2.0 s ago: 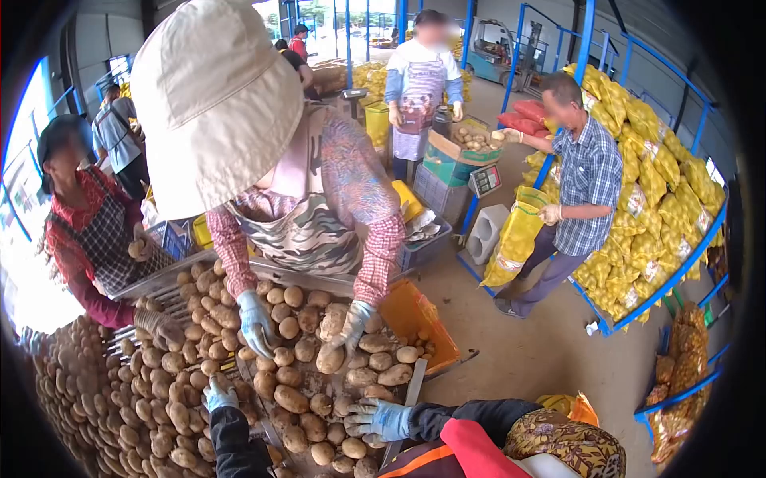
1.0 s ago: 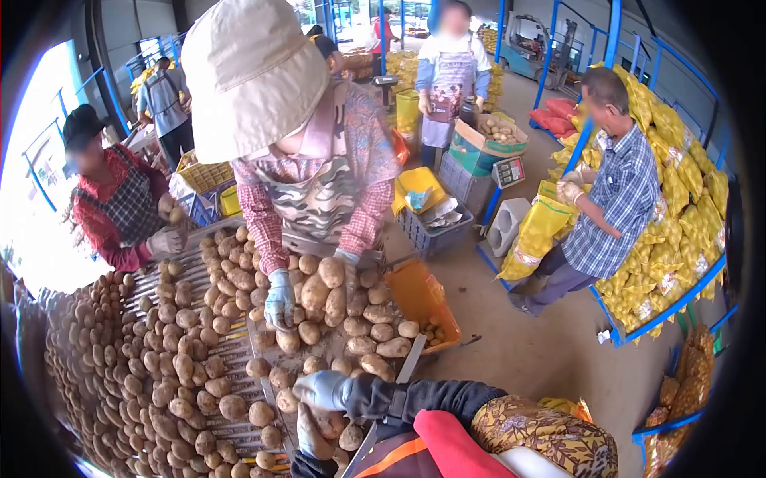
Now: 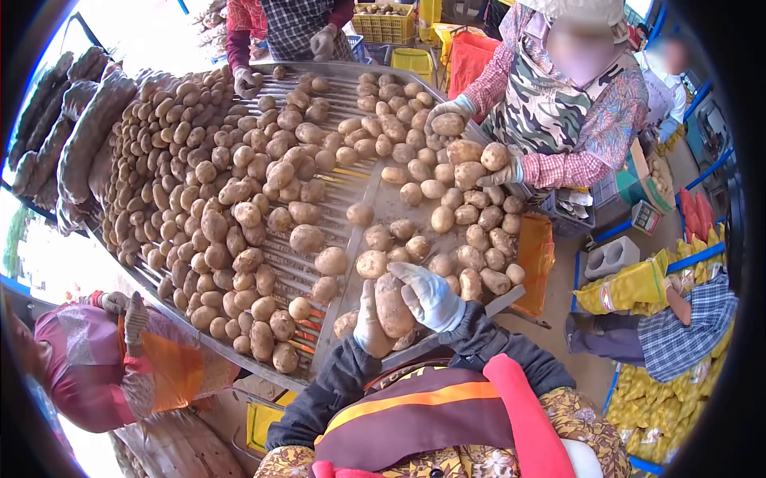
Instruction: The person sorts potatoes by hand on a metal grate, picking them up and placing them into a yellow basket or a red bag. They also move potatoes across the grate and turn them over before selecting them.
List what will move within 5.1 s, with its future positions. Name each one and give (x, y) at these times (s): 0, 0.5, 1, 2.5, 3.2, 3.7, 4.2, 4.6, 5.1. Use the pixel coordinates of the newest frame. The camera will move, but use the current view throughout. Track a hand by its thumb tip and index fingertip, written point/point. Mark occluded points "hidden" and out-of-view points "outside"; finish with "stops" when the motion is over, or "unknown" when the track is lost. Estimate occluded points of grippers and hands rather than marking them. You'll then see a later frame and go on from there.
large oblong potato: (394, 305) (404, 300) (402, 304) (421, 307) (414, 314) (433, 299) (376, 301) (329, 340) (310, 355)
left hand: (362, 282)/(402, 275) (377, 282)/(400, 279) (383, 277)/(418, 283) (410, 270)/(433, 267) (414, 272)/(445, 276) (407, 266)/(436, 257) (354, 287)/(380, 277) (303, 320)/(333, 313) (277, 351)/(309, 331)
right hand: (399, 291)/(394, 267) (391, 304)/(396, 270) (423, 258)/(397, 272) (421, 275)/(420, 265) (410, 276)/(403, 265) (436, 248)/(429, 252) (370, 266)/(355, 273) (314, 307)/(314, 309) (308, 317)/(303, 299)

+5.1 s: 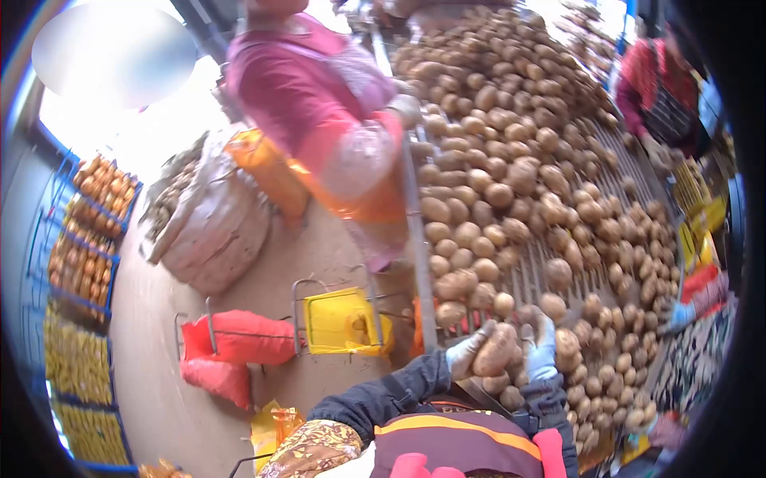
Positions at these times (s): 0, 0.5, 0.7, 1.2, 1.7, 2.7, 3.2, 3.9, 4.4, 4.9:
large oblong potato: (496, 350) (177, 207) hidden hidden hidden hidden hidden hidden hidden hidden
reddish-brown potato: hidden hidden hidden (597, 359) (597, 359) (564, 352) (536, 362) (486, 326) hidden hidden
left hand: (487, 321)/(513, 336) (167, 248)/(186, 226) (259, 223)/(274, 209) (493, 387)/(519, 363) (537, 365)/(547, 346) (523, 325)/(541, 343) (507, 329)/(519, 346) (443, 295)/(463, 311) (459, 364)/(484, 330) (535, 397)/(563, 387)
right hand: (523, 328)/(531, 312) (521, 335)/(534, 307) (518, 333)/(531, 310) (535, 393)/(545, 379) (563, 331)/(573, 323) (517, 362)/(540, 333) (513, 353)/(514, 337) (562, 317)/(548, 312) (512, 394)/(529, 367) (590, 403)/(608, 392)

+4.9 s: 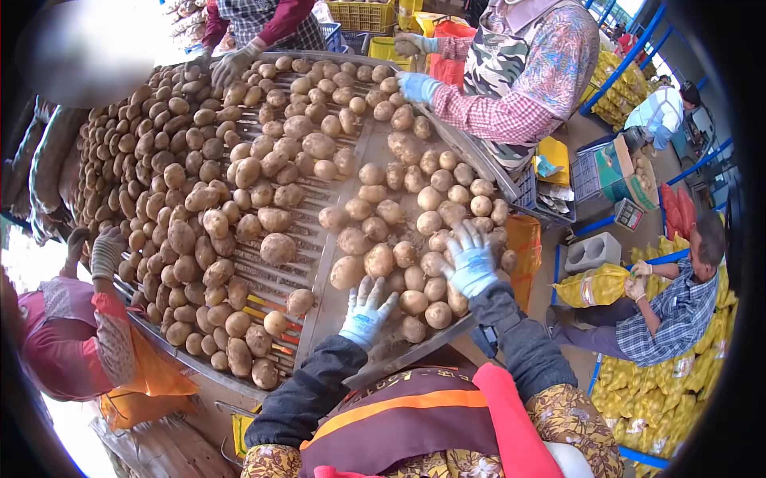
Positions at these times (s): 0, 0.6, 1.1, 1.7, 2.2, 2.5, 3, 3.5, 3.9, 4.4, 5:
small round pale potato: hidden hidden hidden (414, 264) (392, 278) (364, 296) (339, 333) (326, 360) (269, 441) outside hidden
small oval pale potato: hidden hidden hidden (438, 208) (426, 183) (359, 268) (332, 305) (310, 333) (250, 424) hidden hidden
left hand: (392, 325)/(397, 292) (417, 290)/(423, 272) (405, 245)/(410, 239) (397, 235)/(401, 232) (380, 251)/(380, 240) (349, 269)/(349, 257) (311, 306)/(327, 295) (284, 336)/(308, 317) (235, 433)/(247, 416) outside (235, 445)/(235, 436)
right hand: (439, 265)/(441, 238) (448, 162)/(445, 143) (462, 172)/(469, 169) (439, 212)/(435, 199) (421, 187)/(427, 178) (338, 210)/(329, 189) (430, 227)/(432, 214) (358, 317)/(347, 279) (338, 319)/(325, 312) (337, 325)/(324, 322) (385, 318)/(381, 303)

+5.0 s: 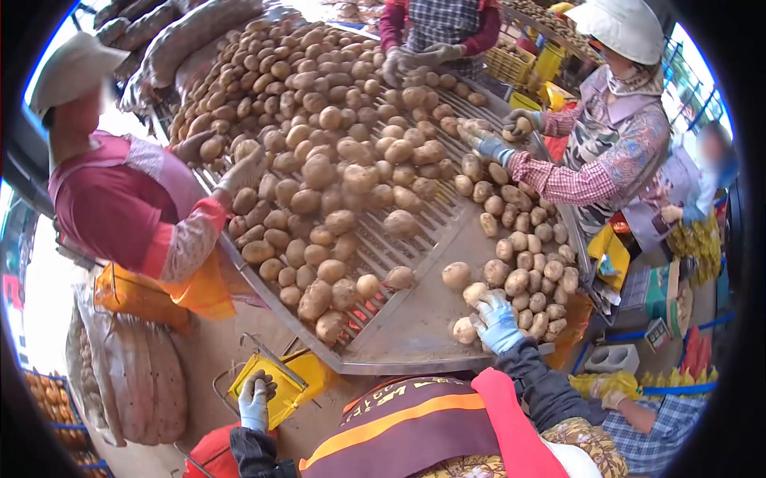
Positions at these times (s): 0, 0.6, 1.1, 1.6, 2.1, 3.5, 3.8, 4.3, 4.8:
medium tan potato: (456, 275) (456, 275) (452, 272) (452, 302) (464, 319) (304, 392) hidden hidden hidden
plump mottled potato: (517, 282) (517, 282) (517, 282) (516, 283) (491, 282) (294, 359) hidden hidden hidden
long rough potato: hidden hidden hidden hidden hidden (314, 300) (308, 301) (353, 316) (399, 330)
left hand: (259, 380)/(261, 372) (366, 334)/(371, 326) (428, 311)/(430, 303) (444, 276)/(456, 281) (467, 287)/(473, 285) (277, 371)/(310, 361) (266, 366)/(234, 358) (382, 338)/(384, 305) (376, 341)/(367, 318)
right hand: (473, 318)/(476, 304) (480, 341)/(486, 314) (455, 289)/(450, 263) (508, 294)/(515, 270) (517, 264)/(493, 265) (446, 261)/(445, 264) (315, 295)/(306, 267) (399, 327)/(392, 297) (442, 302)/(447, 282)

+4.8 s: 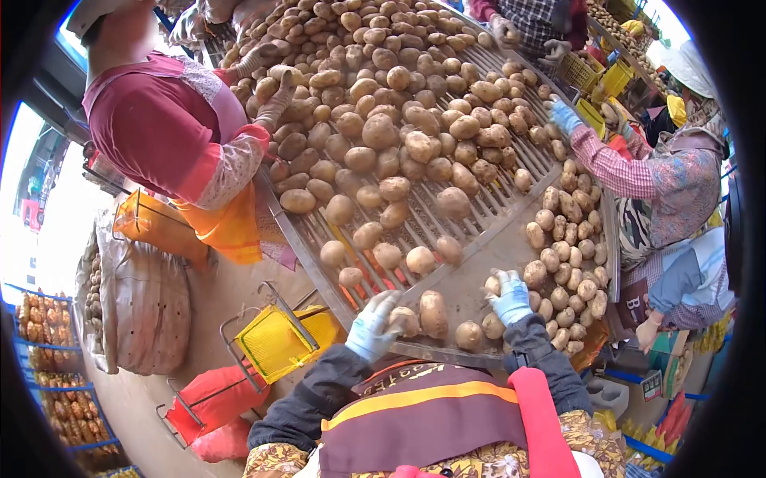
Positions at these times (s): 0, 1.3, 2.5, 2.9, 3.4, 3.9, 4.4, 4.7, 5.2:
smooth round potato: (420, 259) (309, 279) (204, 417) hidden hidden hidden hidden hidden hidden
small pale potato: (494, 286) (320, 303) (222, 417) hidden hidden hidden hidden hidden hidden
round tan potato: (387, 255) (387, 255) (206, 401) hidden hidden hidden hidden hidden hidden
long rough potato: (433, 314) (433, 314) (433, 314) (433, 314) (433, 314) (433, 314) (433, 314) (517, 292) (523, 285)
left hand: (407, 320)/(403, 294) (292, 276)/(320, 270) (197, 427)/(202, 406) (190, 397)/(184, 403) (323, 366)/(306, 354) (313, 352)/(294, 339) (431, 330)/(435, 287) (474, 324)/(493, 293) (458, 344)/(463, 321)
right hand: (479, 294)/(487, 274) (385, 339)/(375, 326) (366, 273)/(377, 264) (367, 268)/(369, 260) (366, 271)/(363, 255) (370, 296)/(364, 263) (489, 342)/(496, 315) (523, 331)/(530, 312) (512, 293)/(522, 268)

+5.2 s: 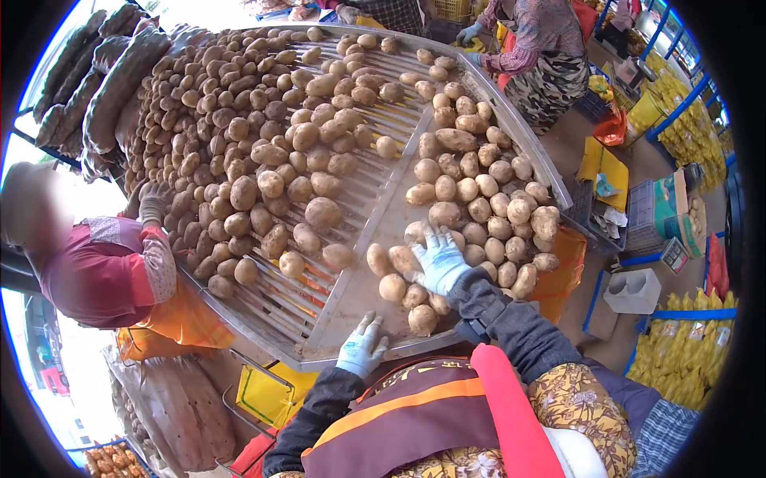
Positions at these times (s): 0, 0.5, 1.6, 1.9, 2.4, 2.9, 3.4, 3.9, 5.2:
long rough potato: (405, 262) (398, 260) (353, 309) hidden hidden hidden (376, 321) (312, 345) (297, 334)
smooth oval yellowish potato: (393, 287) (393, 287) (393, 287) (393, 287) (393, 297) (392, 311) (334, 337) (323, 371) (314, 364)
left hand: (384, 340)/(379, 317) (342, 298)/(350, 287) (333, 295)/(350, 290) (377, 309)/(359, 289) (409, 309)/(405, 281) (378, 287)/(405, 290) (308, 314)/(326, 324) (286, 363)/(304, 347) (264, 347)/(285, 324)
right hand: (414, 268)/(415, 238) (394, 254)/(387, 253) (357, 321)/(355, 292) (432, 325)/(423, 301) (441, 268)/(449, 261) (427, 321)/(439, 293) (441, 242)/(439, 233) (282, 349)/(288, 348) (261, 321)/(260, 300)

